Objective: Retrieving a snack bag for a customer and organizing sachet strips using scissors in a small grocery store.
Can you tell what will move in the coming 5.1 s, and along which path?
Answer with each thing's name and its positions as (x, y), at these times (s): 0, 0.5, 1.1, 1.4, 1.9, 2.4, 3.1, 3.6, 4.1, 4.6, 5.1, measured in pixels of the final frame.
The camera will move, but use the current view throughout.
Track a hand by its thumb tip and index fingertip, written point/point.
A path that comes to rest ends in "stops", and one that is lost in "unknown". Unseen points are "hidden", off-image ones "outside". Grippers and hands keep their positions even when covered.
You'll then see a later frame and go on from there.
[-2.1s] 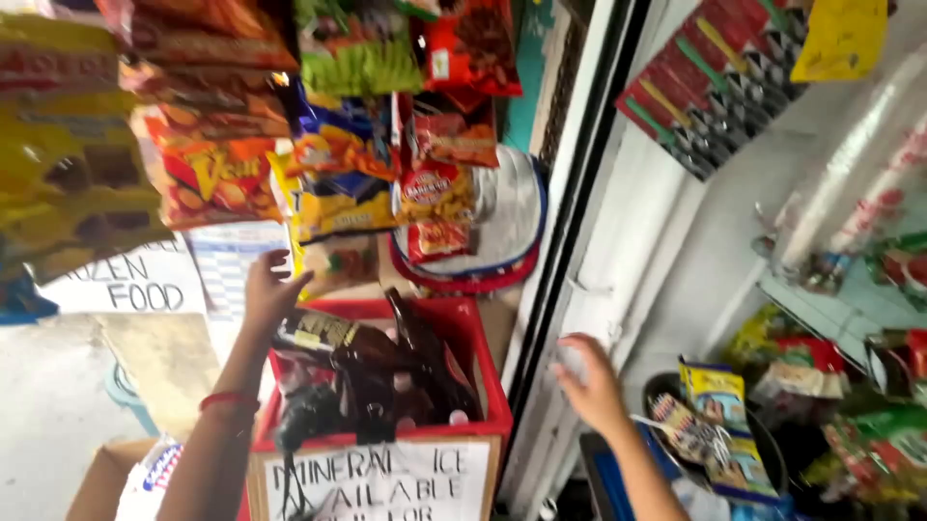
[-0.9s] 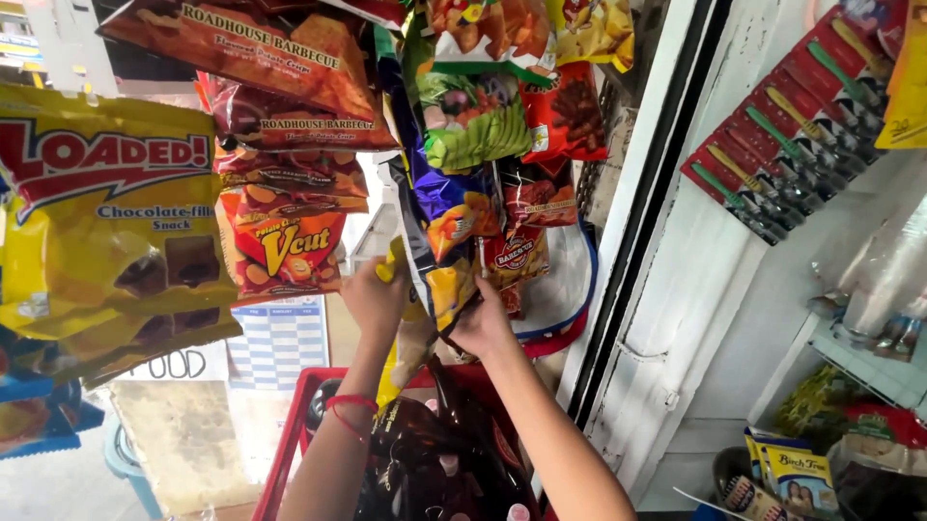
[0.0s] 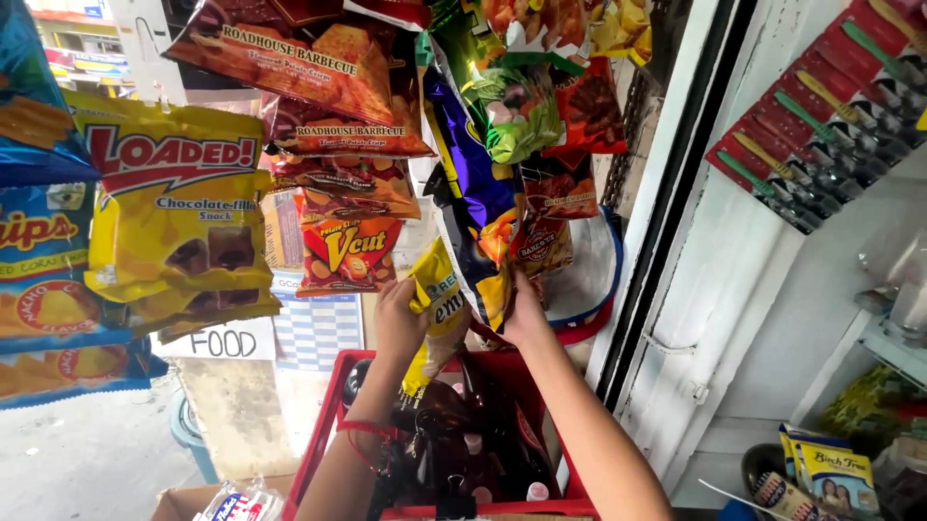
yellow Regent Tempura snack bag: (437, 318) (394, 332) (420, 324) (415, 325) (414, 323) (405, 337) (399, 322) (352, 350) (380, 379) (627, 513) outside
strip of blue and yellow chip bags: (482, 224) (473, 220) (461, 223) (461, 221) (460, 218) (463, 220) (455, 223) (443, 224) (411, 209) stops
left hand: (430, 303)/(422, 296) (390, 271)/(402, 246) (396, 230)/(394, 229) (403, 235)/(403, 231) (406, 229)/(401, 233) (403, 230)/(397, 230) (382, 240)/(383, 243) (319, 280)/(329, 276) (346, 252)/(324, 275) (587, 330)/(547, 366) outside
right hand: (507, 252)/(483, 265) (498, 265)/(483, 275) (485, 268)/(472, 275) (485, 267)/(471, 273) (487, 267)/(476, 273) (486, 269)/(478, 274) (473, 272)/(473, 282) (458, 279)/(459, 293) (488, 410)/(477, 316) outside/(589, 432) outside

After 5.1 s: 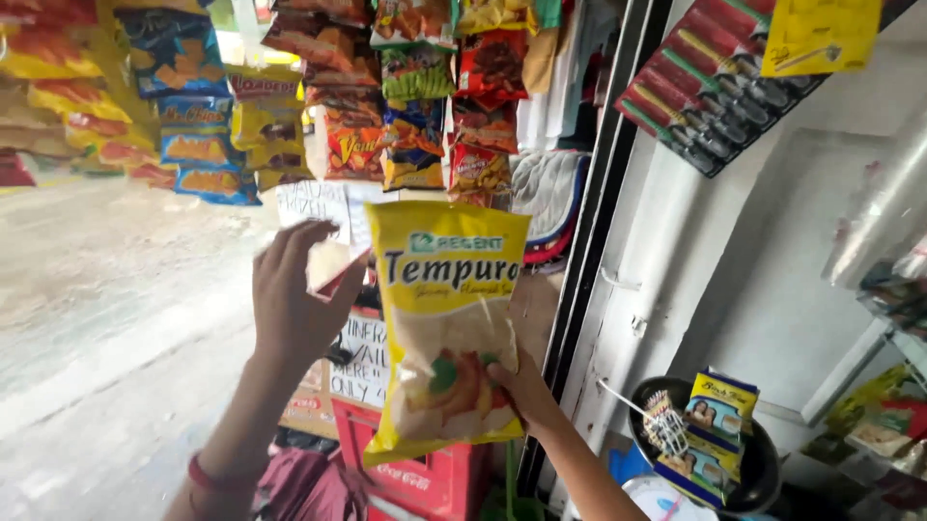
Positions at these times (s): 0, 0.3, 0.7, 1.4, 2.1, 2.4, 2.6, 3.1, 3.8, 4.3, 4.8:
yellow Regent Tempura snack bag: (446, 327) (436, 368) outside outside outside outside outside hidden hidden hidden hidden
white hanger with bunch of cracker packets: (663, 424) (663, 424) (663, 424) (663, 424) (663, 424) (663, 424) (663, 424) (663, 424) (663, 424) (647, 434) outside
left hand: (359, 262)/(333, 229) (363, 449)/(328, 392) outside outside outside outside outside outside outside/(581, 479) (645, 427)/(655, 427) outside
right hand: (491, 369)/(474, 336) (478, 403)/(457, 374) (417, 500)/(398, 453) outside/(372, 515) outside outside outside outside outside outside outside

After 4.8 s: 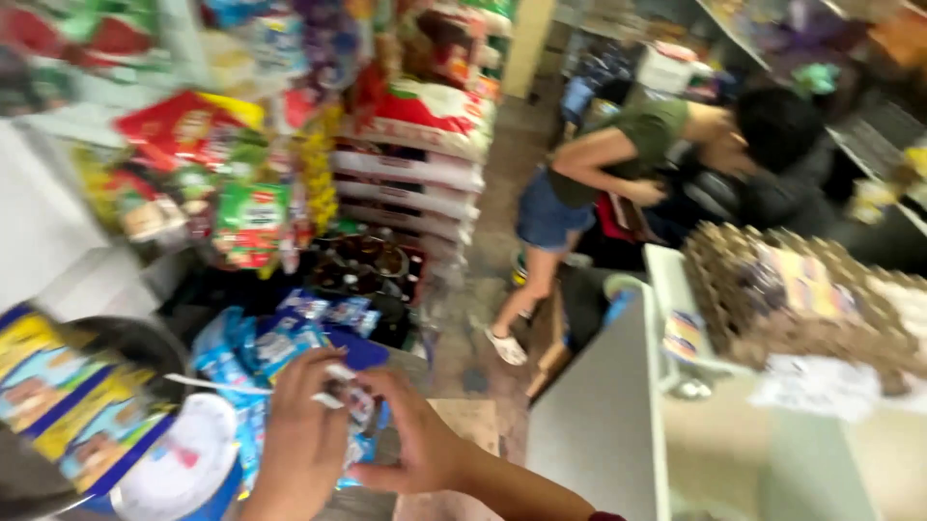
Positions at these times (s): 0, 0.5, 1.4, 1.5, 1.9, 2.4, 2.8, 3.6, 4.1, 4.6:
white hanger with bunch of cracker packets: (348, 405) (620, 290) (843, 273) (829, 296) (752, 326) (761, 293) (782, 218) (771, 228) (801, 201) (807, 267)
SkyFlakes cracker packet: hidden (788, 260) (788, 260) (788, 260) (795, 251) (827, 197) (848, 225) (799, 276) hidden hidden
left hand: (341, 405)/(348, 375) (594, 318)/(603, 276) (752, 328)/(800, 322) (740, 291)/(768, 290) (745, 255)/(760, 260) (804, 186)/(819, 188) (841, 211)/(850, 213) (798, 259)/(805, 269) (741, 273)/(763, 256) (731, 259)/(750, 252)
right hand: (351, 468)/(357, 378) (620, 317)/(628, 299) (883, 351)/(877, 340) (879, 370)/(890, 363) (775, 433)/(789, 433) (794, 395)/(787, 383) (799, 282)/(786, 294) (754, 318)/(762, 317) (828, 237)/(833, 238) (873, 292)/(878, 286)

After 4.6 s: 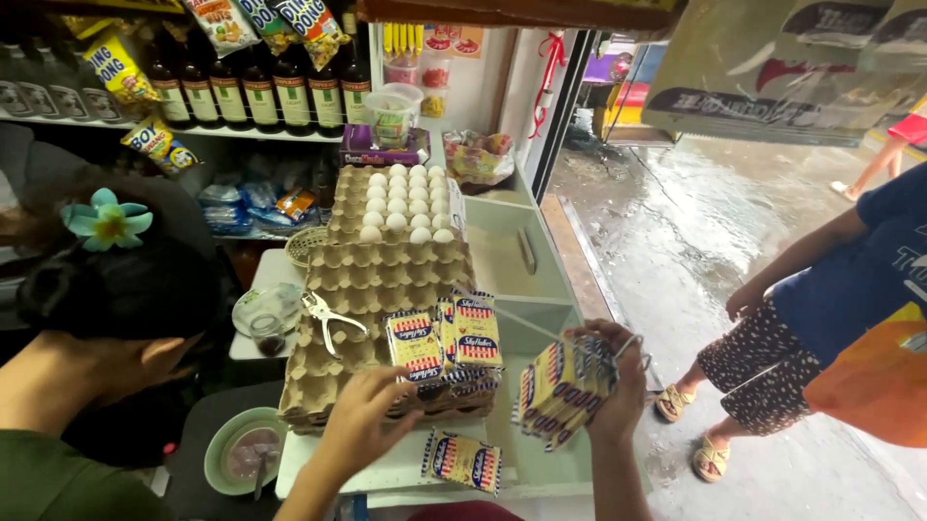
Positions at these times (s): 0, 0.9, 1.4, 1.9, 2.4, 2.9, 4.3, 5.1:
white hanger with bunch of cracker packets: (565, 388) (560, 392) (564, 403) (526, 402) (547, 413) (582, 408) (523, 405) (623, 399)
SkyFlakes cracker packet: (414, 349) (423, 316) (438, 329) (491, 404) hidden hidden hidden hidden
SkyFlakes cracker packet: hidden (413, 378) (413, 378) (413, 378) (413, 378) (392, 348) (513, 397) hidden
left hand: (420, 416)/(416, 392) (403, 287)/(402, 279) (415, 301)/(416, 288) (497, 393)/(496, 378) (501, 480)/(494, 431) (370, 344)/(373, 347) (489, 406)/(483, 379) (471, 383)/(480, 349)
right hand: (631, 349)/(596, 331) (625, 366)/(595, 335) (622, 394)/(600, 354) (576, 380)/(546, 340) (627, 370)/(574, 328) (664, 376)/(621, 338) (580, 396)/(562, 344) (728, 386)/(693, 335)

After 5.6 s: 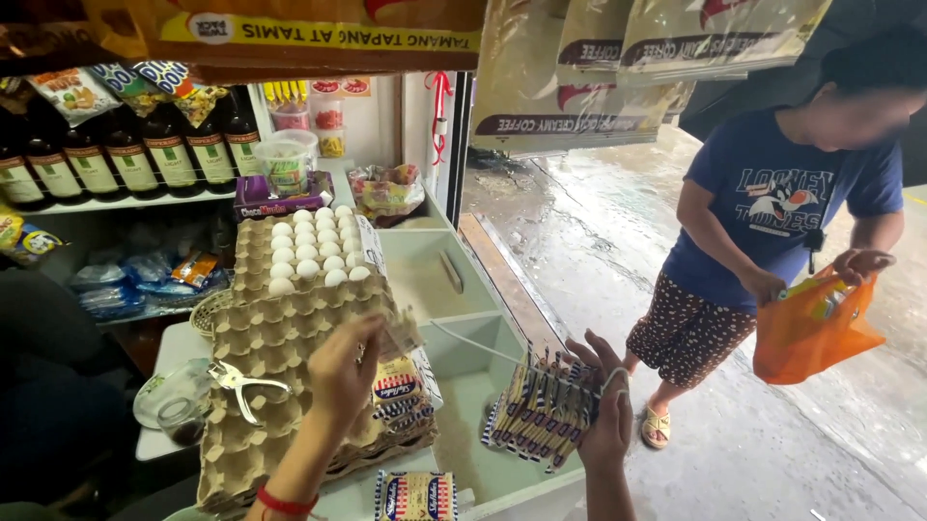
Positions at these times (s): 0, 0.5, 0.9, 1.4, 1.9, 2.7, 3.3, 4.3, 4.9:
white hanger with bunch of cracker packets: (545, 410) (538, 414) (537, 421) (513, 416) (502, 413) (478, 420) (468, 418) (542, 423) (504, 424)
SkyFlakes cracker packet: (398, 333) (413, 336) (394, 325) (396, 331) (409, 342) (416, 383) hidden hidden hidden
SkyFlakes cracker packet: (397, 379) (397, 379) (397, 379) (397, 379) (397, 379) (397, 379) (397, 379) (381, 369) (385, 373)
left hand: (379, 332)/(379, 325) (371, 312)/(380, 304) (363, 313)/(369, 312) (385, 318)/(385, 306) (389, 326)/(395, 318) (423, 383)/(420, 364) (465, 463)/(420, 415) (367, 367)/(366, 362) (373, 343)/(372, 338)
right hand: (622, 379)/(592, 339) (618, 390)/(593, 344) (622, 403)/(592, 353) (586, 406)/(574, 348) (570, 411)/(560, 358) (539, 398)/(522, 351) (535, 352)/(492, 328) (619, 385)/(583, 358) (581, 396)/(552, 359)

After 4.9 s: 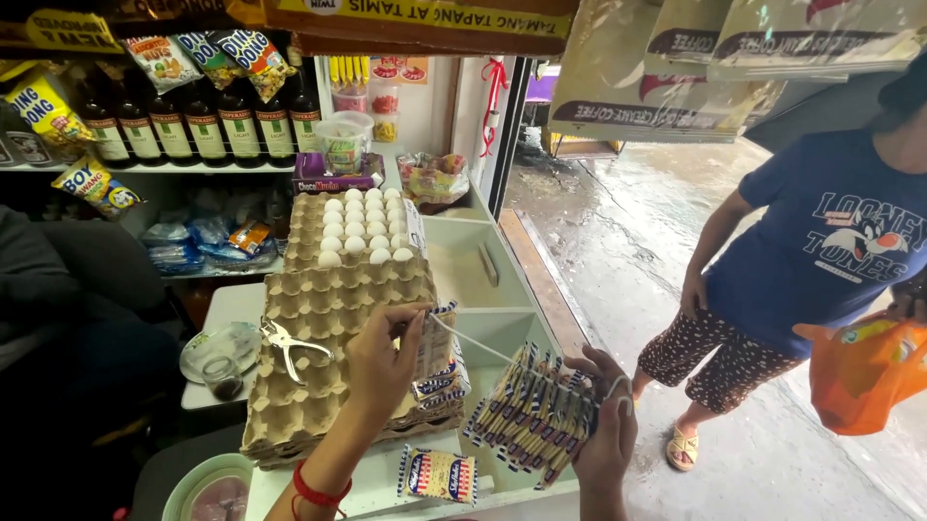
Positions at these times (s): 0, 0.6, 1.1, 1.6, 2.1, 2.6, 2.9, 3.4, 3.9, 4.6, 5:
white hanger with bunch of cracker packets: (536, 412) (531, 419) (502, 399) (556, 395) (549, 406) (533, 409) (534, 416) (529, 421) (483, 361) (538, 315) (524, 351)
SkyFlakes cracker packet: (437, 340) (443, 344) (451, 385) hidden hidden hidden hidden hidden hidden hidden hidden
SkyFlakes cracker packet: hidden hidden (425, 342) (425, 342) (425, 329) (437, 355) (437, 354) (445, 351) hidden hidden hidden
left hand: (417, 318)/(417, 313) (421, 332)/(421, 332) (465, 415)/(451, 384) (431, 393)/(446, 375) (392, 319)/(390, 313) (413, 337)/(413, 336) (416, 333)/(416, 332) (426, 338)/(422, 347) (447, 368)/(408, 340) (427, 409)/(434, 394) (409, 361)/(404, 355)
right hand: (618, 395)/(591, 356) (615, 410)/(600, 366) (584, 391)/(555, 354) (659, 365)/(621, 332) (640, 392)/(615, 353) (630, 391)/(599, 354) (631, 403)/(603, 361) (640, 394)/(604, 358) (569, 322)/(529, 289) (628, 279)/(597, 253) (618, 315)/(583, 291)

